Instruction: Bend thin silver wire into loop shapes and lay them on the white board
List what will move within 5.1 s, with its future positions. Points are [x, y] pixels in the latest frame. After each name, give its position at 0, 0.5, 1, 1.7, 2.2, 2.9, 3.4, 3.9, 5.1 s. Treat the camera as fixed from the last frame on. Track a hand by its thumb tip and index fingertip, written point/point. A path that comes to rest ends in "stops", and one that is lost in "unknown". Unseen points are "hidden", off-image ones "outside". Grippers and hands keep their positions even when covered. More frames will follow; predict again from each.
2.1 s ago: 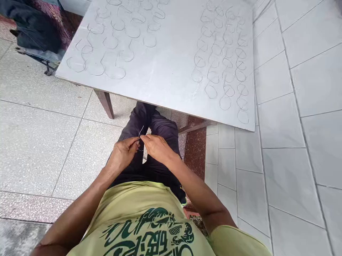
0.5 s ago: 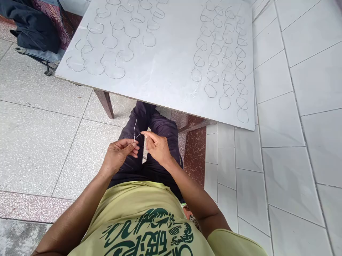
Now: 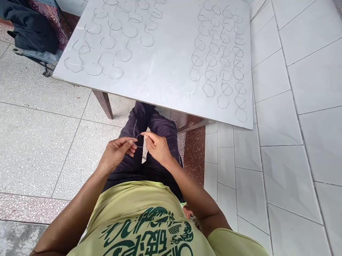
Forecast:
thin silver wire: [138, 137] [139, 139] [142, 135] [194, 86] [196, 82] stops
thin silver wire: [147, 38] [147, 38] [147, 38] [147, 38] [147, 38] [147, 38] [144, 55] [143, 88] [141, 125]
left hand: [136, 141]/[138, 141] [136, 143]/[137, 141] [140, 136]/[138, 134] [139, 145]/[137, 140] [137, 144]/[135, 142] [128, 141]/[131, 141] [128, 140]/[130, 141] [129, 140]/[130, 141] [135, 127]/[138, 125]
right hand: [146, 137]/[140, 135] [141, 141]/[135, 139] [149, 135]/[149, 141] [199, 87]/[195, 96] [201, 86]/[198, 95] [152, 50]/[151, 39] [144, 72]/[146, 61] [152, 106]/[145, 102] [146, 130]/[145, 134]

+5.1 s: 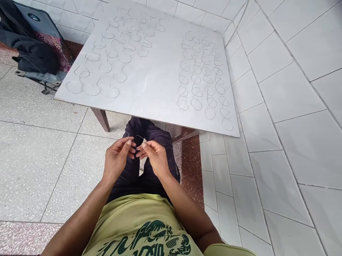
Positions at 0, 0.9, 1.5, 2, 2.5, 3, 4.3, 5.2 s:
thin silver wire: [137, 139] [134, 148] [133, 162] [132, 164] [131, 157] [128, 166] [128, 154] [130, 157]
left hand: [132, 141]/[134, 139] [134, 147]/[137, 145] [136, 156]/[139, 162] [134, 161]/[138, 166] [128, 153]/[132, 156] [128, 160]/[132, 163] [124, 157]/[130, 156] [129, 156]/[131, 151]
right hand: [142, 143]/[141, 148] [139, 149]/[142, 157] [140, 153]/[132, 153] [128, 151]/[134, 155] [134, 146]/[135, 151] [140, 157]/[137, 157] [137, 153]/[137, 159] [136, 154]/[142, 160]

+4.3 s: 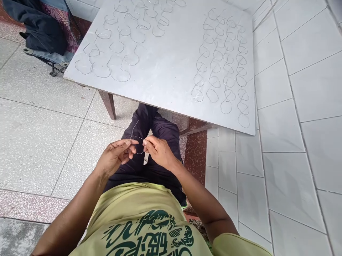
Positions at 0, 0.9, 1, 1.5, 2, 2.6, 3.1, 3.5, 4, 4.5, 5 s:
thin silver wire: [137, 141] [138, 144] [140, 143] [149, 138] [239, 115] [234, 111] [245, 116] stops
thin silver wire: [160, 28] [160, 28] [160, 28] [160, 28] [160, 28] [160, 28] [160, 28] [155, 27] [152, 57] [150, 85] [153, 92]
left hand: [132, 143]/[137, 143] [136, 143]/[138, 139] [136, 143]/[138, 142] [146, 138]/[144, 136] [140, 142]/[136, 137] [135, 143]/[133, 139] [132, 143]/[133, 142] [130, 142]/[132, 143] [131, 141]/[133, 141] [131, 142]/[132, 141] [134, 140]/[134, 140]
right hand: [145, 141]/[144, 148] [143, 143]/[148, 149] [143, 143]/[147, 148] [156, 141]/[155, 143] [240, 115]/[235, 119] [247, 109]/[243, 116] [191, 66]/[186, 71] [150, 41]/[151, 29] [151, 75]/[154, 66] [157, 107]/[153, 104] [162, 105]/[157, 106]

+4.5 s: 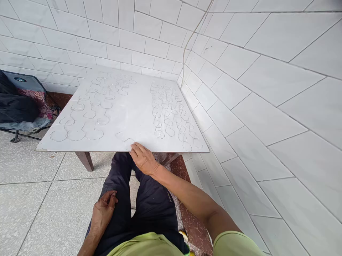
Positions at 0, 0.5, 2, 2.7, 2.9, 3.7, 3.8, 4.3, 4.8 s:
thin silver wire: [125, 137] [127, 144] [124, 182] [126, 190] [126, 191] [123, 209] [123, 210] [120, 210] [119, 193]
left hand: [115, 194]/[116, 193] [118, 192]/[118, 191] [125, 184]/[129, 183] [129, 190]/[128, 198] [127, 191]/[128, 198] [122, 206]/[129, 200] [121, 207]/[128, 202] [114, 211]/[120, 206] [113, 200]/[115, 197]
right hand: [133, 153]/[130, 151] [136, 152]/[132, 153] [133, 173]/[129, 176] [128, 181]/[128, 182] [129, 181]/[130, 183] [136, 195]/[135, 200] [136, 198]/[137, 203] [132, 198]/[141, 201] [139, 175]/[137, 180]

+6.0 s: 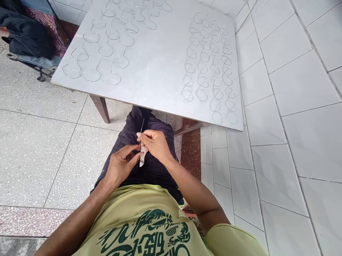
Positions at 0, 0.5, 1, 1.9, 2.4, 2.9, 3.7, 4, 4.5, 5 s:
thin silver wire: [141, 139] [137, 138] [138, 146] [141, 146] [140, 147] [137, 148] [140, 147] [139, 148] [138, 144] [152, 134]
left hand: [142, 155]/[142, 148] [136, 145]/[137, 146] [139, 153]/[143, 145] [139, 153]/[143, 146] [140, 151]/[143, 150] [137, 150]/[138, 152] [140, 154]/[142, 150] [140, 153]/[142, 151] [139, 149]/[140, 148] [150, 141]/[148, 136]
right hand: [135, 132]/[138, 142] [145, 142]/[143, 149] [148, 147]/[147, 158] [150, 144]/[151, 155] [147, 146]/[150, 157] [146, 148]/[150, 158] [147, 144]/[143, 149] [146, 144]/[142, 149] [148, 143]/[146, 146] [159, 139]/[158, 142]

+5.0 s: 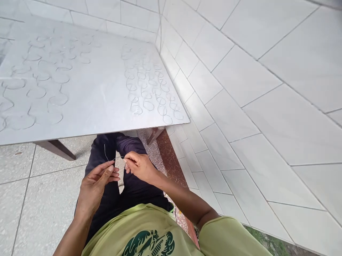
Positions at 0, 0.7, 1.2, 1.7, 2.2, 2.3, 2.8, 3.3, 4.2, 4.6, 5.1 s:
thin silver wire: [113, 161] [155, 117] [155, 117] [149, 119] stops
thin silver wire: [84, 59] [84, 59] [84, 59] [84, 59] [84, 59] [85, 63] [91, 83] [102, 120] [100, 150] [95, 160] [96, 168]
left hand: [114, 167]/[114, 163] [113, 180]/[112, 177] [108, 182]/[109, 180] [99, 182]/[100, 182] [95, 179]/[98, 180] [94, 178]/[97, 179] [94, 177]/[98, 178] [99, 178]/[102, 178] [94, 155]/[97, 148] [95, 159]/[99, 158] [99, 169]/[104, 169]
right hand: [124, 161]/[125, 165] [157, 114]/[161, 117] [162, 114]/[164, 121] [138, 99]/[141, 108] [92, 73]/[87, 68] [85, 72]/[83, 65] [86, 101]/[93, 90] [112, 138]/[103, 129] [107, 156]/[101, 162] [104, 162]/[101, 176] [105, 159]/[97, 152]

